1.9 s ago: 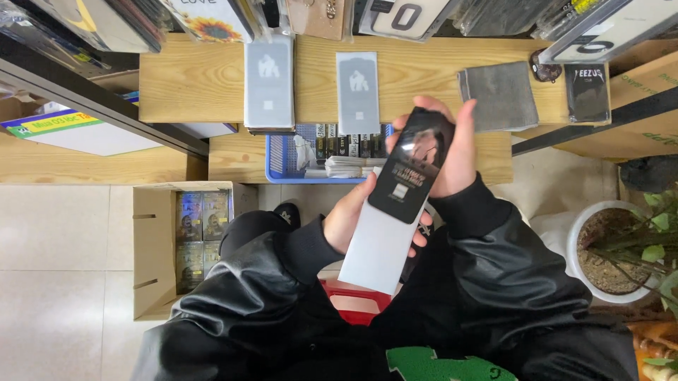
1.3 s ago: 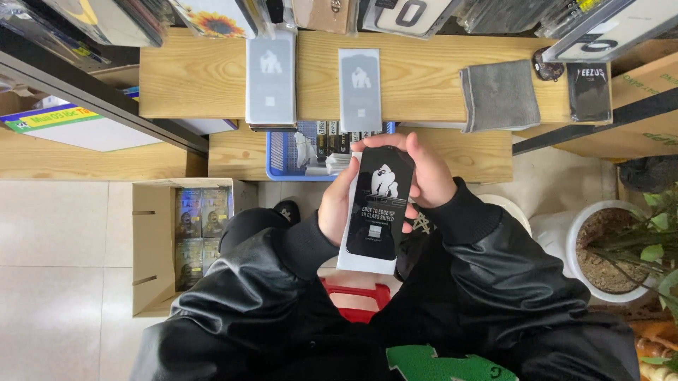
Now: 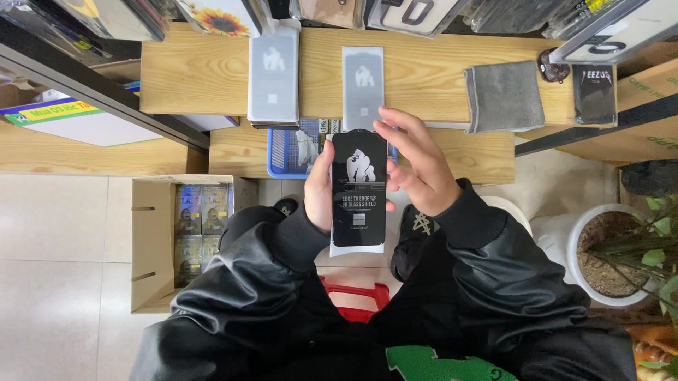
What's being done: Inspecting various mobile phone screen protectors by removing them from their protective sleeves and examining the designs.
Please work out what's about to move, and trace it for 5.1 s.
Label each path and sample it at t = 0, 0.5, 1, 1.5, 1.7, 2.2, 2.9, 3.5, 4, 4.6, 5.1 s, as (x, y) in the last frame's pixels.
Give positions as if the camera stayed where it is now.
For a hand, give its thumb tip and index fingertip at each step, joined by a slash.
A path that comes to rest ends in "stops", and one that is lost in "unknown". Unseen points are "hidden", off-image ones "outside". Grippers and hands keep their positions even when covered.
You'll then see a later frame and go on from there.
black gorilla-print screen protector: (359, 188) (355, 184) (337, 170) (358, 189) (360, 191) (344, 179) (346, 182) (368, 207) (345, 177) (366, 208) (365, 204)
translucent white protective sleeve: (358, 199) (353, 195) (335, 183) (354, 199) (356, 200) (341, 190) (343, 193) (362, 214) (341, 193) (359, 217) (358, 214)
left hand: (325, 138)/(385, 154) (320, 133)/(368, 132) (295, 125)/(356, 130) (332, 140)/(381, 144) (339, 143)/(382, 143) (305, 122)/(360, 128) (312, 133)/(367, 129) (344, 156)/(399, 181) (309, 134)/(373, 157) (346, 169)/(367, 159) (346, 156)/(396, 162)
right hand: (390, 172)/(376, 127) (374, 197)/(354, 144) (351, 270)/(317, 218) (379, 191)/(365, 133) (375, 197)/(360, 134) (349, 267)/(317, 215) (355, 259)/(319, 216) (404, 196)/(377, 136) (346, 282)/(311, 237) (376, 228)/(342, 176) (385, 202)/(365, 144)

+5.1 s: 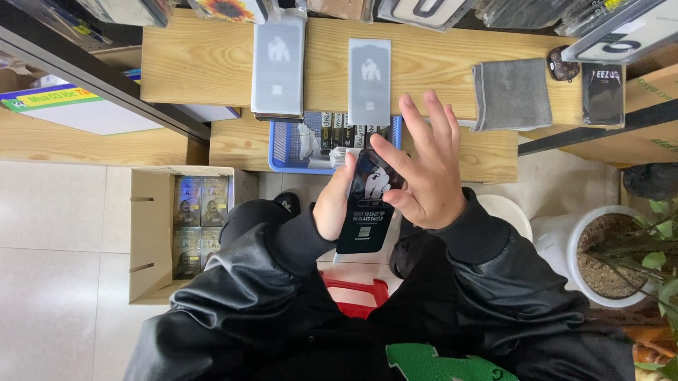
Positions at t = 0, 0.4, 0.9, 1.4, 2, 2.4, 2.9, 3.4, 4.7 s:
black gorilla-print screen protector: (371, 201) (362, 186) (361, 184) (331, 156) (308, 143) (323, 148) (323, 146) (311, 147) (361, 174)
translucent white protective sleeve: (363, 211) (357, 197) (355, 193) (332, 173) (310, 160) (319, 173) (319, 174) (318, 172) (341, 183)
left hand: (353, 152)/(403, 159) (332, 143)/(383, 146) (333, 134)/(386, 146) (293, 118)/(354, 125) (268, 109)/(319, 97) (272, 111)/(300, 80) (271, 114)/(299, 84) (254, 112)/(294, 81) (354, 157)/(358, 108)
right hand: (392, 200)/(373, 139) (395, 181)/(384, 122) (393, 191)/(388, 120) (380, 239)/(357, 171) (381, 260)/(346, 202) (365, 267)/(333, 216) (373, 256)/(342, 203) (388, 245)/(363, 183) (384, 244)/(350, 192)

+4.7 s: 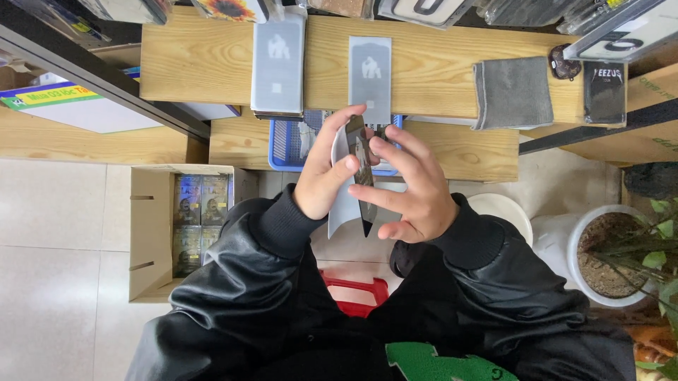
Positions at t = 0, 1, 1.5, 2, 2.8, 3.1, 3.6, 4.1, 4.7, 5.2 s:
black gorilla-print screen protector: (361, 173) (382, 170) (385, 176) (413, 164) (415, 163) (415, 163) (413, 162) (410, 165) (432, 141) (439, 137)
translucent white protective sleeve: (341, 182) (366, 170) (354, 164) (336, 166) (345, 156) stops
left hand: (355, 155)/(358, 106) (404, 201)/(379, 112) (395, 179)/(365, 103) (366, 151)/(349, 96) (371, 154)/(355, 104) (372, 154)/(357, 105) (372, 153)/(355, 105) (367, 149)/(350, 105) stops
right hand: (384, 243)/(350, 191) (383, 185)/(398, 113) (418, 155)/(403, 104) (457, 123)/(398, 105) (462, 124)/(402, 108) (457, 124)/(399, 110) (453, 116)/(399, 103) (451, 124)/(403, 101) (474, 111)/(429, 99) (478, 111)/(430, 110)

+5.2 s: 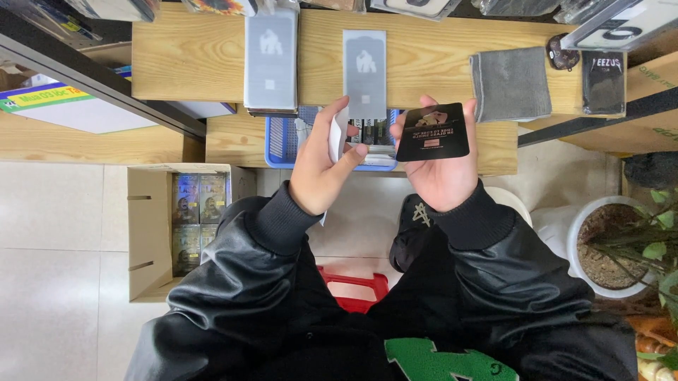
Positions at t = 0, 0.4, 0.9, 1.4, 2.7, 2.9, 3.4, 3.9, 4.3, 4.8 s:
black gorilla-print screen protector: (433, 131) (431, 131) (397, 153) (388, 158) (387, 144) (382, 144) (426, 125) (456, 117) (446, 120) (425, 128)
translucent white protective sleeve: (335, 153) (335, 153) (335, 153) (336, 151) (333, 147) (333, 146) (336, 149) (341, 140) (330, 142) (324, 148)
left hand: (362, 143)/(343, 102) (363, 143)/(344, 101) (363, 143)/(343, 102) (360, 148)/(342, 98) (349, 142)/(338, 117) (347, 141)/(337, 120) (323, 124)/(340, 127) (340, 136)/(351, 121) (347, 139)/(355, 129) (357, 148)/(363, 137)
right hand: (473, 103)/(424, 103) (473, 103)/(424, 103) (419, 154)/(432, 90) (367, 197)/(433, 119) (361, 188)/(378, 176) (359, 192)/(376, 183) (406, 170)/(480, 109) (520, 124)/(491, 78) (510, 119)/(476, 80) (453, 140)/(460, 91)

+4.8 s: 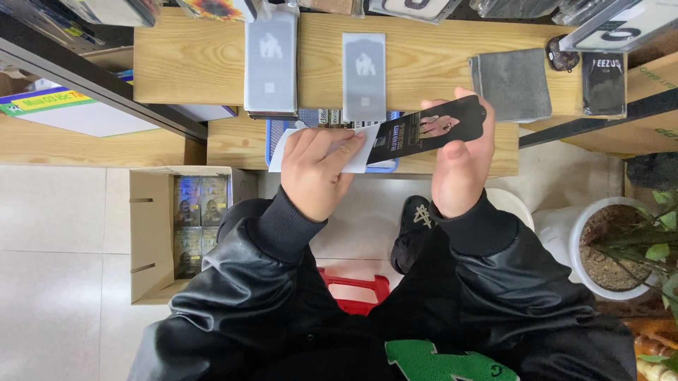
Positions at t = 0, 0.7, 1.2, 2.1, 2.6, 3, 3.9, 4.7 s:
black gorilla-print screen protector: (424, 130) (375, 151) (357, 184) (332, 163) (362, 160) (382, 182) (340, 174) (379, 99)
translucent white protective sleeve: (323, 150) (359, 174) (357, 184) (332, 162) (362, 159) (382, 181) (340, 173) (379, 98)
left hand: (356, 150)/(362, 139) (369, 160)/(363, 171) (369, 154)/(372, 158) (303, 111)/(317, 126) (355, 145)/(358, 156) (382, 170)/(376, 181) (312, 121)/(320, 151) (351, 152)/(348, 137)
right hand: (451, 142)/(458, 93) (373, 169)/(398, 108) (371, 175)/(368, 140) (342, 211)/(348, 227) (357, 182)/(348, 194) (406, 140)/(404, 162) (352, 187)/(354, 199) (383, 135)/(380, 156)

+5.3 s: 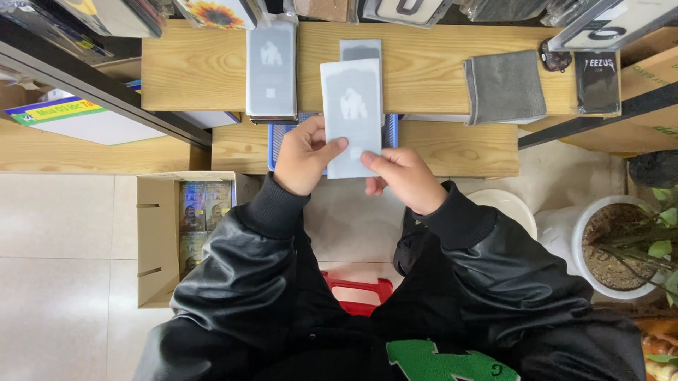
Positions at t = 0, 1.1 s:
black gorilla-print screen protector: (353, 119) (364, 84)
translucent white protective sleeve: (353, 117) (364, 83)
left hand: (346, 142)/(341, 124) (278, 89)/(260, 72)
right hand: (363, 155)/(365, 175) (359, 169)/(357, 177)

